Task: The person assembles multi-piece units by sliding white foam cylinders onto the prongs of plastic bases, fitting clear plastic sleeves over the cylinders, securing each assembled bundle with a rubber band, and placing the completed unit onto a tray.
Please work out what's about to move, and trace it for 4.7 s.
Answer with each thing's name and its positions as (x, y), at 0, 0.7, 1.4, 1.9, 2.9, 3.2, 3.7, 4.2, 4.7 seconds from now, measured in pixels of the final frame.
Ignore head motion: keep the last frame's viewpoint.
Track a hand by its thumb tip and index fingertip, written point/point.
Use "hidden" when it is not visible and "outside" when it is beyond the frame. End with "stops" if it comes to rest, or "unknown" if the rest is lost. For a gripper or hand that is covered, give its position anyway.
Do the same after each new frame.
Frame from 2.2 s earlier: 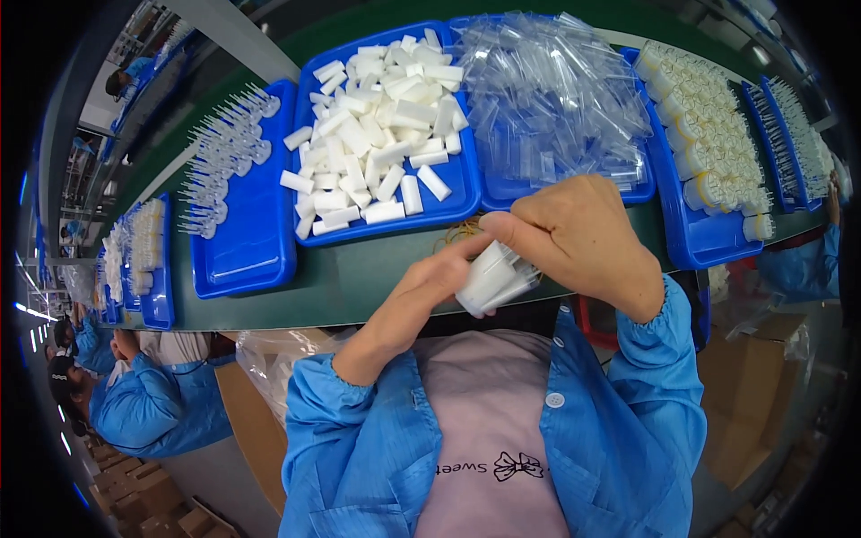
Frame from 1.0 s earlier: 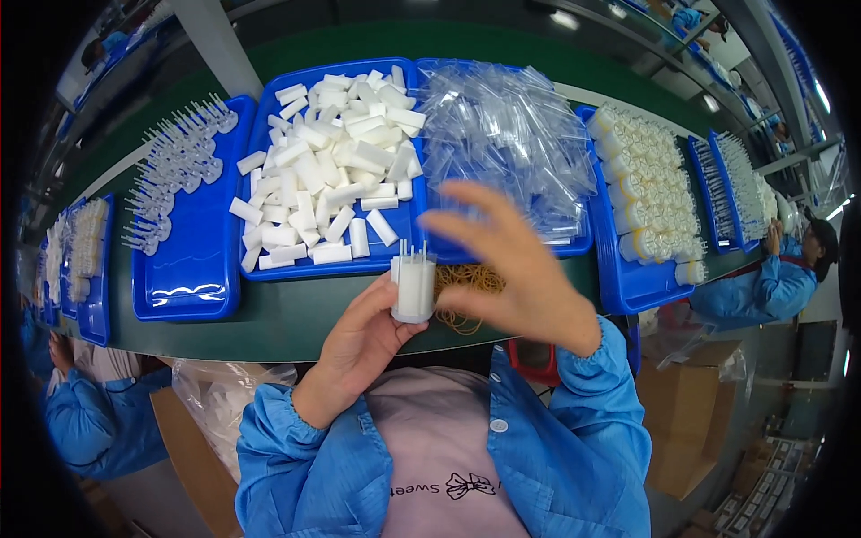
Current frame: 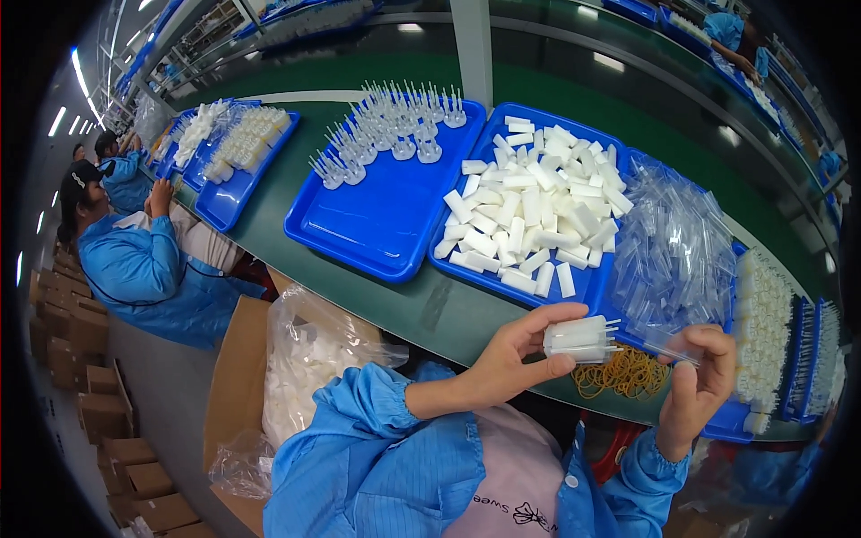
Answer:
foam cylinder bundle on pronged base: (579, 340) (572, 342) (574, 345) (577, 344) (595, 354) (571, 357) (559, 342) (555, 338) (573, 351)
clear plastic sleeve: (659, 344) (650, 349) (619, 352) (619, 353) (602, 355) hidden hidden hidden hidden
clear plastic sleeve: hidden hidden hidden hidden hidden hidden hidden (645, 284) (645, 348)
left hand: (571, 368)/(583, 314) (553, 371)/(572, 317) (558, 374)/(581, 341) (561, 365)/(587, 337) (586, 350)/(598, 332) (561, 306)/(587, 322) (551, 307)/(583, 319) (555, 352)/(554, 299) (573, 375)/(583, 319)
right hand: (677, 364)/(689, 339) (658, 350)/(676, 325) (627, 358)/(648, 341) (626, 356)/(639, 341) (574, 383)/(632, 310) (560, 381)/(593, 331) (639, 312)/(663, 267) (662, 297)/(660, 279) (663, 351)/(672, 329)

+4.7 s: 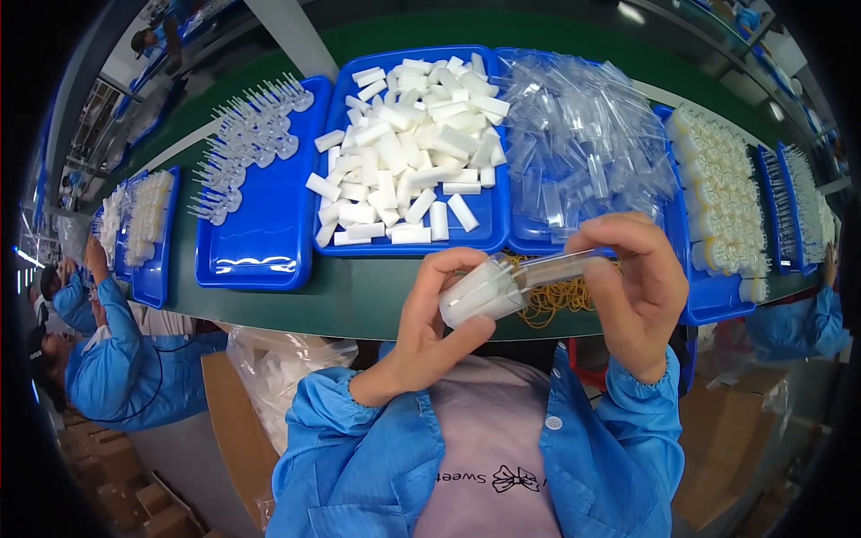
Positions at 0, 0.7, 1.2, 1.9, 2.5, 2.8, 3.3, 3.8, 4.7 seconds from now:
foam cylinder bundle on pronged base: (482, 295) (474, 298) (475, 299) (472, 297) (471, 297) (471, 294) (503, 307) (506, 295) (455, 243)
clear plastic sleeve: (557, 268) (546, 268) (542, 276) (525, 287) (519, 287) (504, 291) (524, 280) (516, 286) hidden
left hand: (490, 323)/(482, 254) (495, 338)/(478, 271) (493, 342)/(474, 272) (481, 325)/(473, 273) (480, 322)/(485, 278) (477, 313)/(483, 272) (507, 244)/(544, 290) (502, 235)/(542, 270) (493, 241)/(499, 226)
right hand: (586, 262)/(584, 233) (579, 260)/(580, 215) (574, 268)/(575, 222) (546, 287)/(557, 262) (547, 278)/(559, 245) (539, 280)/(541, 251) (547, 279)/(534, 224) (503, 329)/(495, 224) (517, 280)/(522, 199)

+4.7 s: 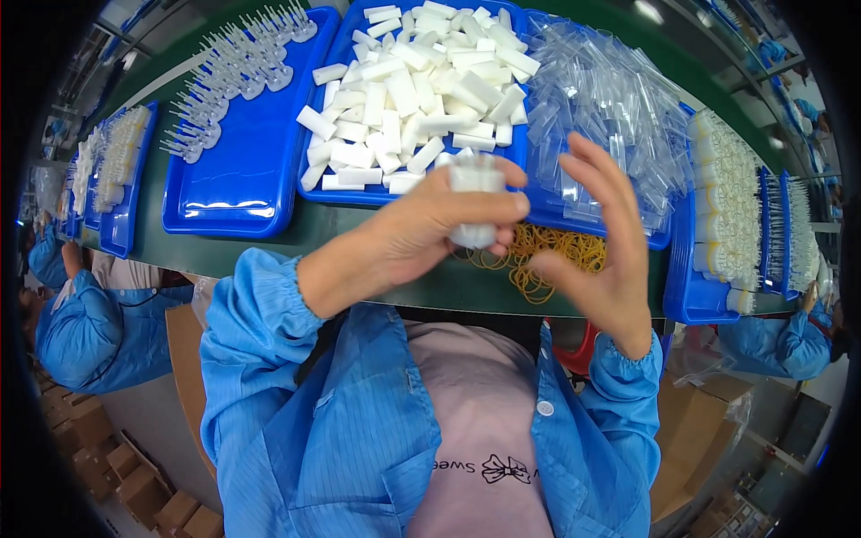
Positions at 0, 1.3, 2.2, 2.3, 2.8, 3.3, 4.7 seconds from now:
foam cylinder bundle on pronged base: (475, 202) (513, 266) (490, 284) (479, 289) (654, 287) (720, 284) (739, 302)
yellow rubber band: hidden (606, 220) (560, 327) (560, 319) (694, 298) (734, 289) (742, 304)
left hand: (522, 206)/(525, 190) (518, 282)/(527, 245) (438, 328)/(543, 273) (379, 228)/(541, 249) (556, 303)/(546, 188) (465, 259)/(457, 179) (345, 199)/(348, 187)
right hand: (537, 253)/(563, 166) (611, 205)/(592, 213) (640, 349)/(651, 352) (604, 335)/(630, 289) (503, 328)/(519, 273) (708, 300)/(737, 291) (726, 301)/(753, 303)

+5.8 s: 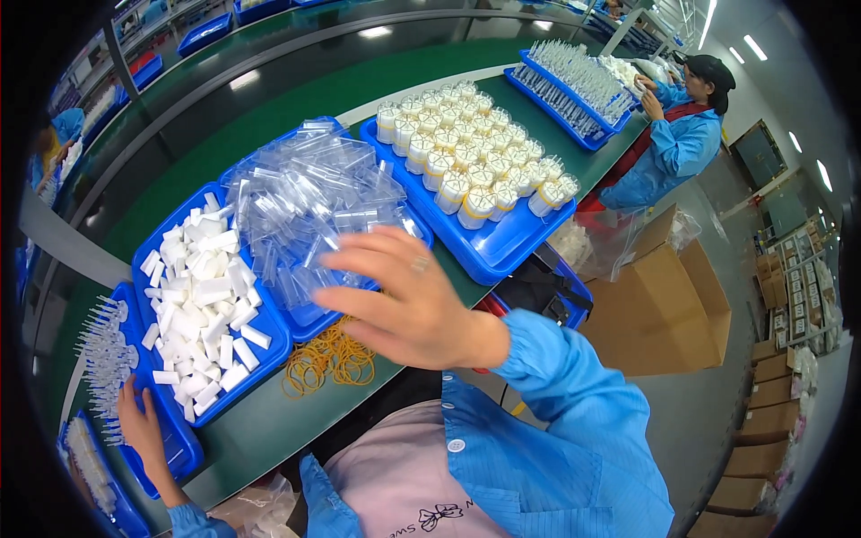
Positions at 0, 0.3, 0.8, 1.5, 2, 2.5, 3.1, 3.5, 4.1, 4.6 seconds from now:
pronged plastic base: hidden hidden (117, 397) (249, 431) (239, 431) (264, 432) (285, 441) (289, 438) (280, 430) (265, 430)
white foam cylinder: hidden hidden hidden (223, 328) (226, 332) (234, 341) (274, 378) (293, 426) (276, 405) (260, 404)
left hand: (140, 393)/(132, 380) (123, 375)/(103, 362) (114, 402)/(107, 395) (246, 438)/(237, 426) (224, 437)/(230, 418) (262, 439)/(250, 429) (288, 451)/(275, 435) (293, 442)/(273, 422) (286, 439)/(271, 424) (270, 438)/(254, 426)
right hand: (353, 325)/(324, 297) (204, 289)/(163, 262) (216, 288)/(200, 276) (219, 318)/(210, 305) (225, 322)/(209, 311) (231, 324)/(213, 310) (280, 361)/(268, 358) (292, 408)/(290, 402) (251, 336)/(236, 331) (218, 330)/(217, 329)

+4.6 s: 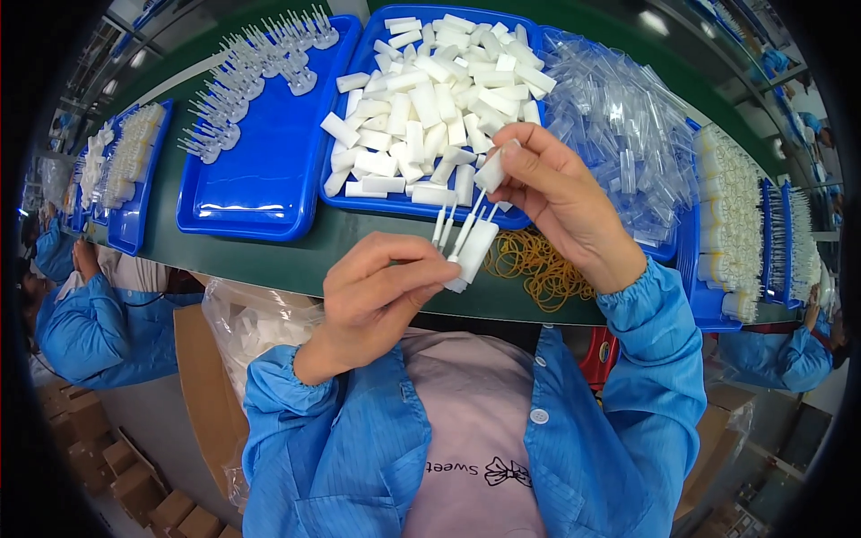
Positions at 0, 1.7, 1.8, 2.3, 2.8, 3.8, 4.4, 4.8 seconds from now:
pronged plastic base: (451, 277) (423, 260) (425, 260) (432, 261) (435, 271) (435, 260) (446, 286) (430, 265)
white foam cylinder: (475, 250) (445, 234) (447, 233) (457, 236) (467, 258) (464, 231) (476, 268) (454, 239)
white foam cylinder: hidden (458, 152) (473, 142) (460, 175) (449, 244) hidden hidden hidden
white foam cylinder: hidden hidden hidden hidden hidden (474, 171) (461, 253) hidden
left hand: (439, 286)/(450, 266) (411, 263)/(419, 243) (412, 262)/(420, 241) (421, 267)/(438, 250) (430, 267)/(420, 241) (421, 258)/(436, 239) (439, 281)/(444, 254) (415, 267)/(424, 247)
right hand: (509, 147)/(492, 142) (462, 161)/(458, 139) (471, 147)/(469, 128) (471, 150)/(461, 148) (461, 222)/(468, 222) (501, 177)/(492, 158) (476, 244)/(468, 233) (468, 189)/(460, 158)

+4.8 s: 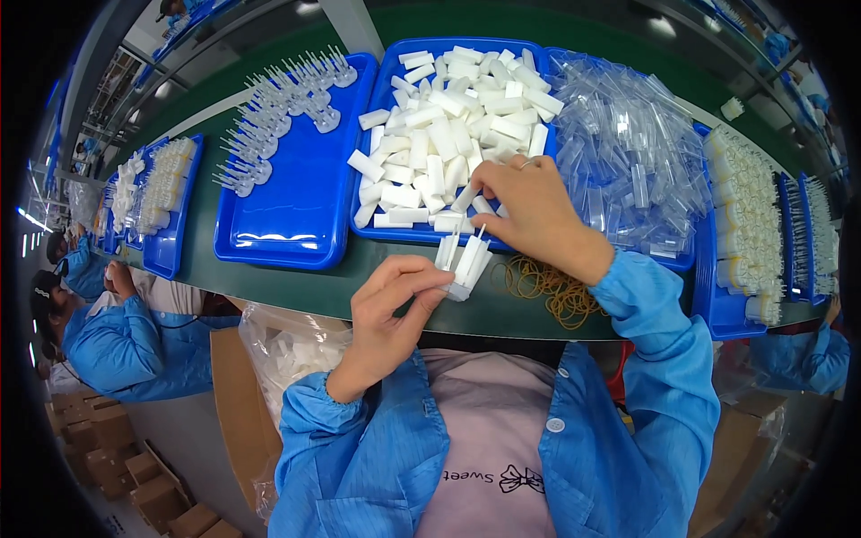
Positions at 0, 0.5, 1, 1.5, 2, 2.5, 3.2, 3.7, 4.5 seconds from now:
pronged plastic base: (455, 289) (469, 301) (474, 303) (475, 298) (484, 319) (485, 310) (501, 293) (504, 298) (542, 367)
white foam cylinder: (475, 265) (490, 272) (497, 278) (496, 272) (513, 295) hidden hidden hidden hidden
white foam cylinder: hidden (492, 204) (499, 197) (496, 209) (509, 263) (507, 296) hidden hidden hidden
left hand: (440, 291)/(446, 273) (452, 307)/(465, 289) (452, 316)/(475, 296) (449, 316)/(480, 295) (459, 332)/(487, 318) (491, 334)/(461, 244) (506, 357)/(496, 254) (516, 306)/(504, 239) (555, 393)/(553, 308)
right hand: (488, 216)/(478, 187) (489, 190)/(472, 181) (496, 177)/(482, 168) (498, 188)/(485, 177) (510, 234)/(524, 243) (499, 281)/(510, 266) (571, 187)/(591, 165) (581, 198)/(592, 188) (644, 391)/(691, 352)

